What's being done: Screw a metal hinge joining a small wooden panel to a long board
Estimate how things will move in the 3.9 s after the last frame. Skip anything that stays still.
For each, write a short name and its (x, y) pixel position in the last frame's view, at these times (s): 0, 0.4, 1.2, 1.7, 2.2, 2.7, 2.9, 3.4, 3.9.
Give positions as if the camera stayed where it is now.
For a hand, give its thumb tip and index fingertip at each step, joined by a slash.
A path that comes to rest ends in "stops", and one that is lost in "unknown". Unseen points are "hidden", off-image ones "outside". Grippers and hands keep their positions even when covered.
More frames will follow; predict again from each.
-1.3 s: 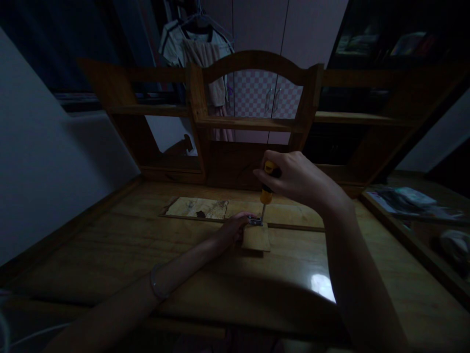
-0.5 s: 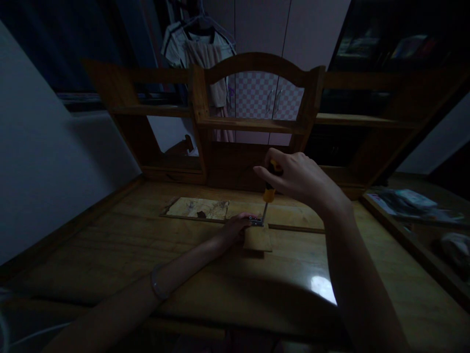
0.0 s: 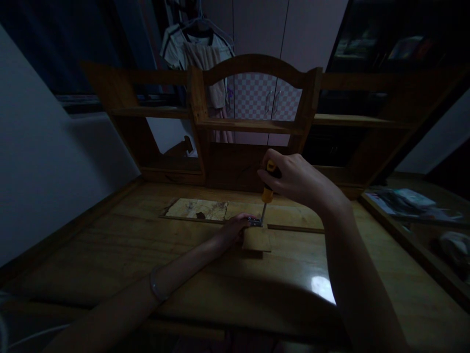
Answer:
yellow and black screwdriver: (268, 191) (271, 193) (277, 193) (274, 192) stops
right hand: (264, 173)/(265, 169) (268, 174)/(269, 171) (269, 178)/(289, 183) (267, 180)/(287, 183) (267, 179)/(287, 183) (267, 179)/(287, 183) (266, 179)/(286, 183) (264, 177)/(280, 180) (269, 172)/(267, 168)

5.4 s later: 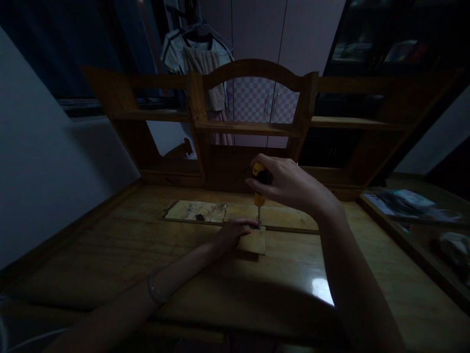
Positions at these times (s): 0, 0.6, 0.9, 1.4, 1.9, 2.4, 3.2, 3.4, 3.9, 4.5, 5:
yellow and black screwdriver: (259, 194) (267, 188) (277, 177) (276, 181) (269, 188) (267, 192) (262, 192) (267, 189) (275, 185) stops
right hand: (252, 182)/(253, 171) (267, 173)/(261, 160) (279, 163)/(272, 147) (277, 168)/(273, 157) (269, 175)/(266, 167) (265, 179)/(265, 172) (262, 178)/(261, 172) (268, 175)/(268, 169) (275, 170)/(273, 163) stops

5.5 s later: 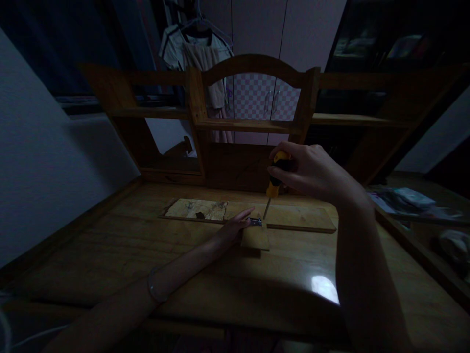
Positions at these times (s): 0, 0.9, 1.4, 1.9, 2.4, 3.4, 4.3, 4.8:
left hand: (252, 219)/(252, 208) (253, 221)/(256, 218) (252, 222)/(255, 218) (250, 218)/(255, 218) (251, 221)/(258, 215) stops
right hand: (273, 170)/(273, 163) (269, 172)/(268, 167) (267, 173)/(267, 168) (266, 174)/(266, 169) (267, 173)/(267, 167) (261, 173)/(267, 167) (262, 175)/(263, 166) (263, 176)/(263, 166)

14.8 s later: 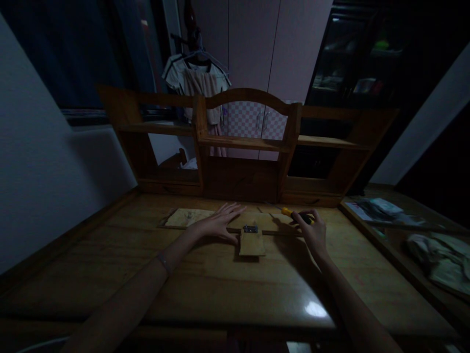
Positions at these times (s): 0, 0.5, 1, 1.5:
yellow and black screwdriver: (291, 213) (302, 209) (361, 246) (453, 303)
small wooden panel: (252, 245) (251, 247) (291, 244) (338, 247)
long wooden board: (246, 220) (247, 220) (281, 214) (318, 220)
metal hinge: (250, 229) (250, 230) (290, 228) (334, 230)
left hand: (236, 245)/(246, 209) (241, 233)/(242, 206) (278, 230)/(279, 199) (326, 233)/(316, 207)
right hand: (295, 212)/(300, 214) (309, 209)/(314, 211) unknown

